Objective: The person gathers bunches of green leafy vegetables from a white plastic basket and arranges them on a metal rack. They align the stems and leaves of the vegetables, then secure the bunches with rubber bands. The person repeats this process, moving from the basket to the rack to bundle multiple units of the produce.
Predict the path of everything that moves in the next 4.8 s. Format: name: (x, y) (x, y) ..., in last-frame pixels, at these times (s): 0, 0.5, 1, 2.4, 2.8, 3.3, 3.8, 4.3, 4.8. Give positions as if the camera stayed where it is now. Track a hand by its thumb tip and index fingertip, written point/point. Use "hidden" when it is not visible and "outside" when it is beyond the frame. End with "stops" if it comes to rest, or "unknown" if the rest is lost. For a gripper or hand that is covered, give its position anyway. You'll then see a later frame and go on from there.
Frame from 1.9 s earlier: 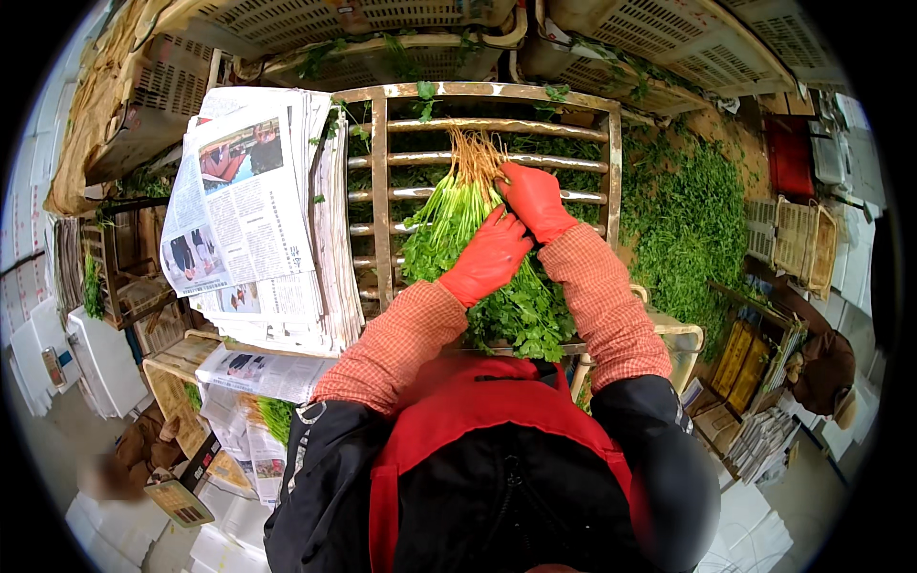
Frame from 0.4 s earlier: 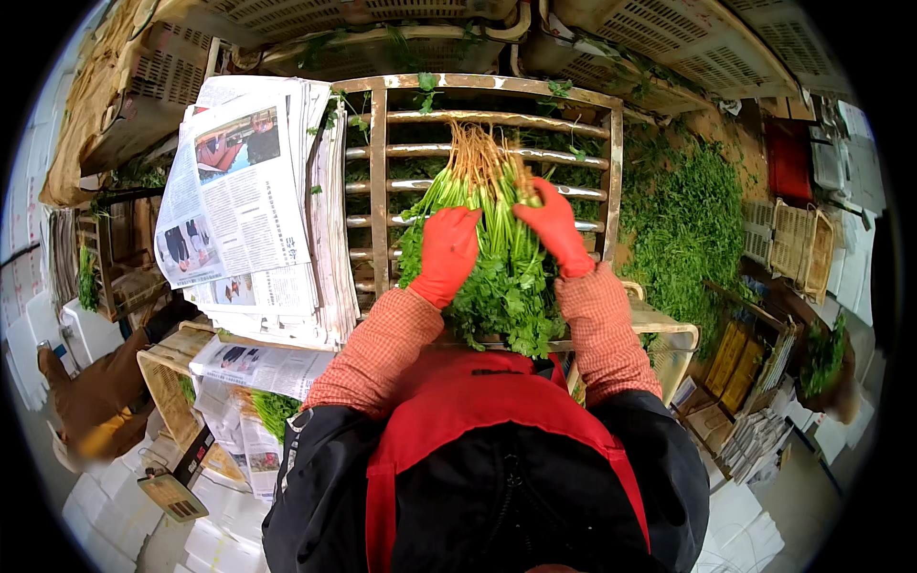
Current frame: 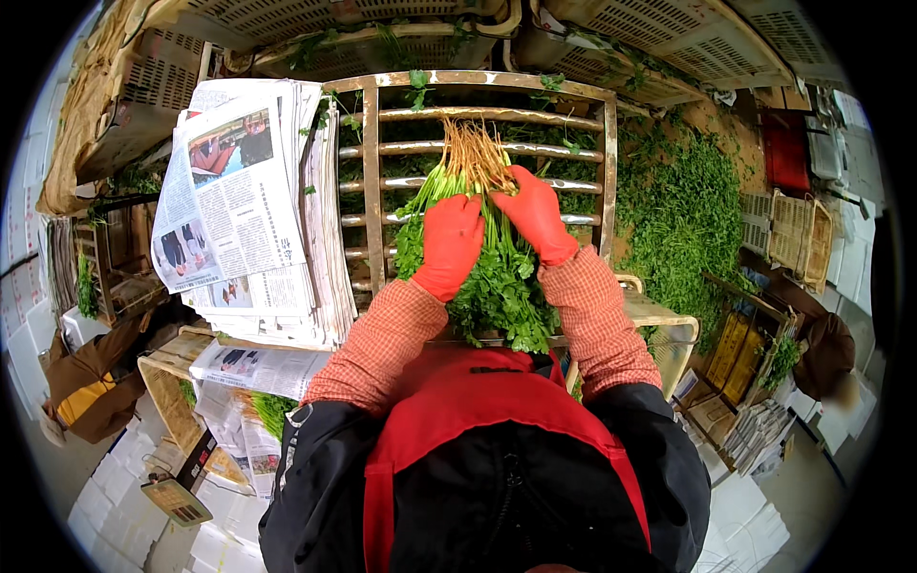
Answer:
left hand: (480, 221)/(481, 198) (483, 221)/(497, 196) (492, 207)/(493, 196) (495, 237)/(499, 216) (481, 239)/(490, 216) (484, 232)/(491, 211) (487, 190)/(486, 187) stops
right hand: (498, 191)/(505, 170) (517, 169)/(525, 157) (503, 166)/(516, 151) (491, 168)/(505, 145) (504, 162)/(509, 146) (502, 163)/(503, 154) (497, 172)/(495, 160) (479, 176)/(491, 170) (505, 166)/(499, 159)

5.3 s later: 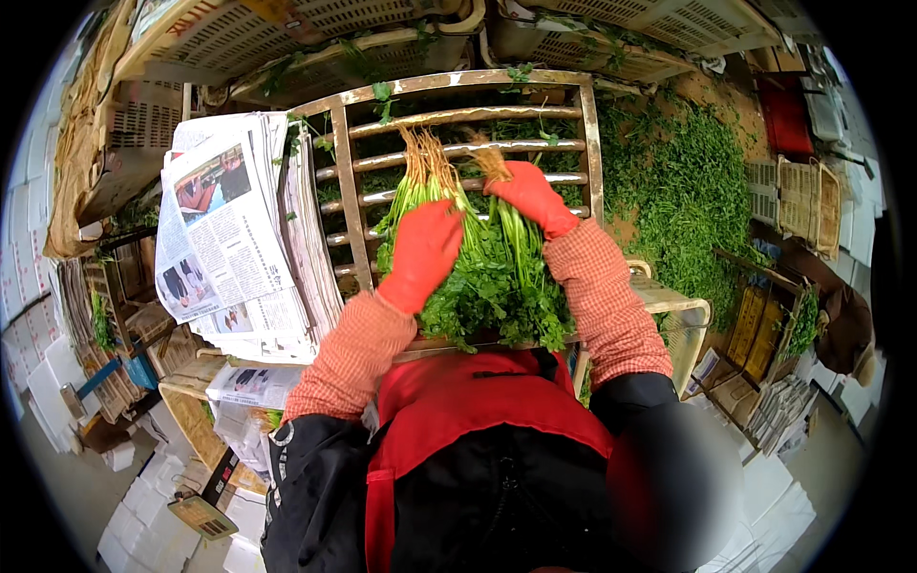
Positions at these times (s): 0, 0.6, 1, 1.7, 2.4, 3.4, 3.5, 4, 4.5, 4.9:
bunch of cilantro with roots: (470, 241) (463, 240) (457, 239) (465, 234) (467, 235) (322, 406) (309, 455) (327, 438) (328, 443) (321, 457)
left hand: (455, 225)/(460, 208) (443, 239)/(439, 219) (455, 226)/(446, 210) (427, 224)/(401, 222) (471, 239)/(434, 218) (321, 418)/(290, 409) (305, 467)/(286, 462) (314, 444)/(319, 444) (319, 450)/(323, 447) (307, 458)/(293, 453)
right hand: (486, 186)/(491, 181) (462, 188)/(462, 182) (447, 178)/(458, 166) (496, 181)/(511, 146) (486, 233)/(507, 200) (330, 401)/(315, 374) (311, 454)/(297, 431) (312, 446)/(302, 424) (325, 440)/(296, 440) (318, 445)/(296, 441)

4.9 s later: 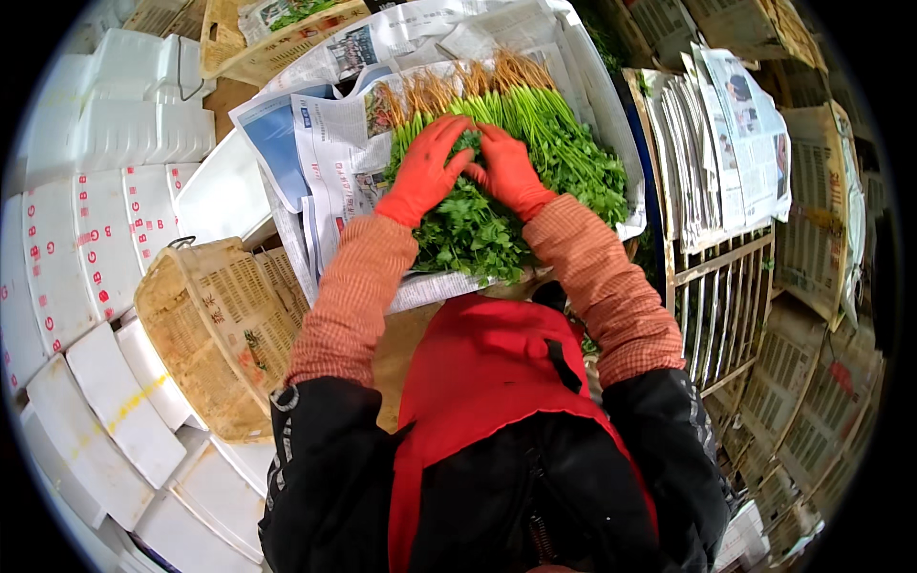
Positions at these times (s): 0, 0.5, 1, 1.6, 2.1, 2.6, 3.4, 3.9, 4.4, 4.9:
bunch of cilantro with roots: (449, 172) (446, 180) (485, 174) hidden hidden hidden hidden hidden hidden hidden
bunch of cilantro with roots: hidden hidden hidden (493, 479) (493, 479) (493, 479) (493, 479) (493, 479) (493, 479) (476, 455)
loose leafy green sprig: hidden hidden hidden hidden hidden hidden (566, 455) (541, 453) (653, 467) hidden
left hand: (469, 152)/(459, 121) (490, 171)/(492, 141) (487, 141)/(491, 111) (550, 89)/(545, 65) (588, 399)/(592, 397) (549, 444)/(555, 448) (560, 457)/(552, 453) (541, 452)/(539, 445) (622, 456)/(626, 455) (481, 429)/(485, 420)
right hand: (467, 166)/(471, 127) (494, 228)/(501, 227) (579, 330)/(587, 309) (526, 457)/(529, 454) (532, 428)/(528, 428) (512, 451)/(511, 448) (498, 474)/(499, 471) (502, 450)/(500, 446) (443, 429)/(428, 433) (456, 429)/(446, 425)

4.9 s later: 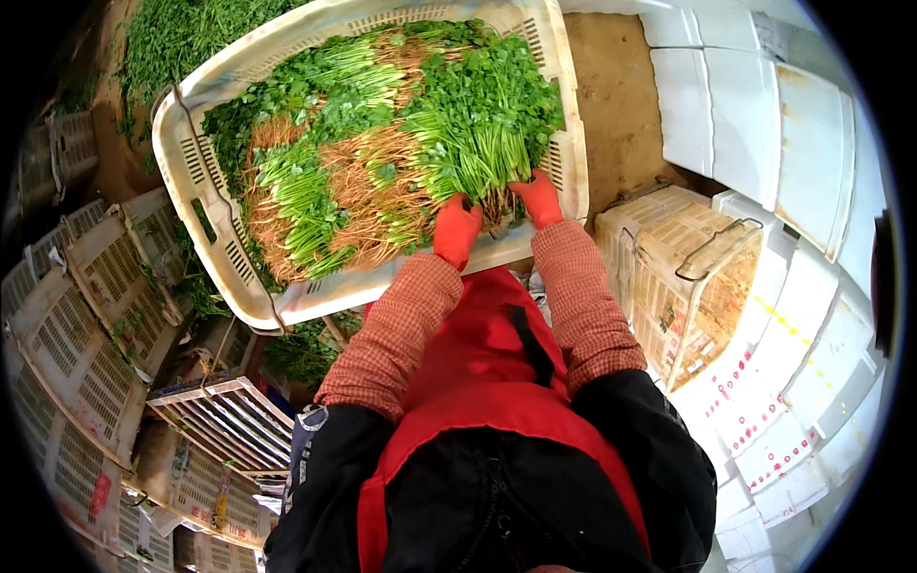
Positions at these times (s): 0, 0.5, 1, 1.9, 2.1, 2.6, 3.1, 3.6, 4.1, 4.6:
bunch of cilantro with roots: (484, 132) (483, 128) (497, 122) (488, 89) (474, 86) (493, 33) (355, 296) (257, 496) (266, 448) (264, 442)
left hand: (475, 205)/(463, 202) (482, 189)/(476, 194) (512, 180)/(508, 183) (454, 144)/(458, 161) (384, 128)/(401, 125) (474, 168)/(439, 137) (362, 346)/(291, 239) (256, 482)/(242, 461) (259, 428)/(242, 434) (261, 422)/(244, 429)
right hand: (509, 185)/(520, 179) (498, 194)/(507, 182) (497, 188)/(501, 180) (443, 163)/(406, 130) (445, 103)/(435, 89) outside (232, 292)/(233, 267) (210, 476)/(205, 466) (208, 429)/(203, 419) (161, 419)/(166, 410)

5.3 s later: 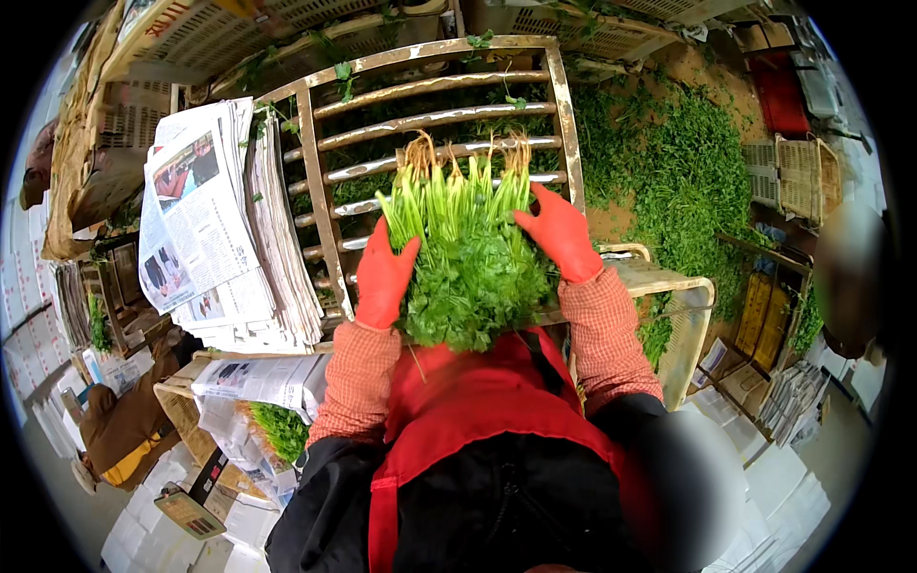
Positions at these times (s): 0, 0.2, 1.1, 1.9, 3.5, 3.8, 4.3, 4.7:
left hand: (409, 241)/(381, 219) (410, 230)/(398, 209) (503, 196)/(492, 185) (501, 191)/(490, 184) (505, 201)/(498, 196) (500, 200)/(495, 196) (488, 226)/(493, 215) (480, 224)/(481, 216)
right hand: (520, 207)/(533, 182) (553, 179)/(556, 176) (525, 163)/(540, 151) (530, 172)/(543, 181) (517, 188)/(520, 183) (527, 191)/(522, 181) (575, 202)/(558, 203) (493, 188)/(501, 182)

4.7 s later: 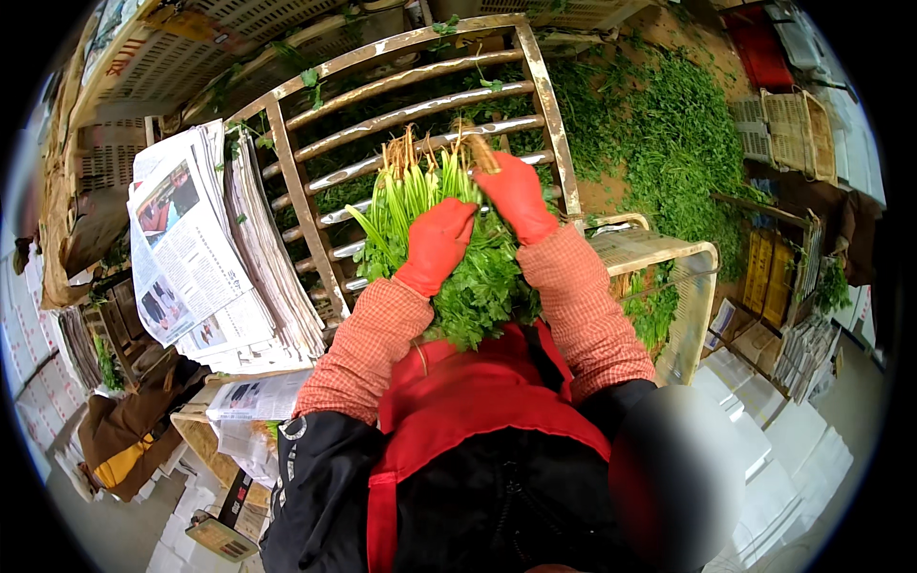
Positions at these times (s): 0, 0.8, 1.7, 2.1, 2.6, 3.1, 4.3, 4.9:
left hand: (470, 216)/(471, 207) (466, 204)/(457, 201) (462, 206)/(448, 199) (455, 206)/(448, 199) (447, 189)/(429, 183) (470, 206)/(461, 209) (431, 198)/(419, 184) (431, 202)/(432, 192)
right hand: (479, 177)/(487, 169) (464, 170)/(474, 168) (473, 192)/(490, 193) (539, 170)/(532, 173) (471, 171)/(471, 169) (463, 165)/(465, 169) (437, 170)/(445, 162) (471, 176)/(461, 176)

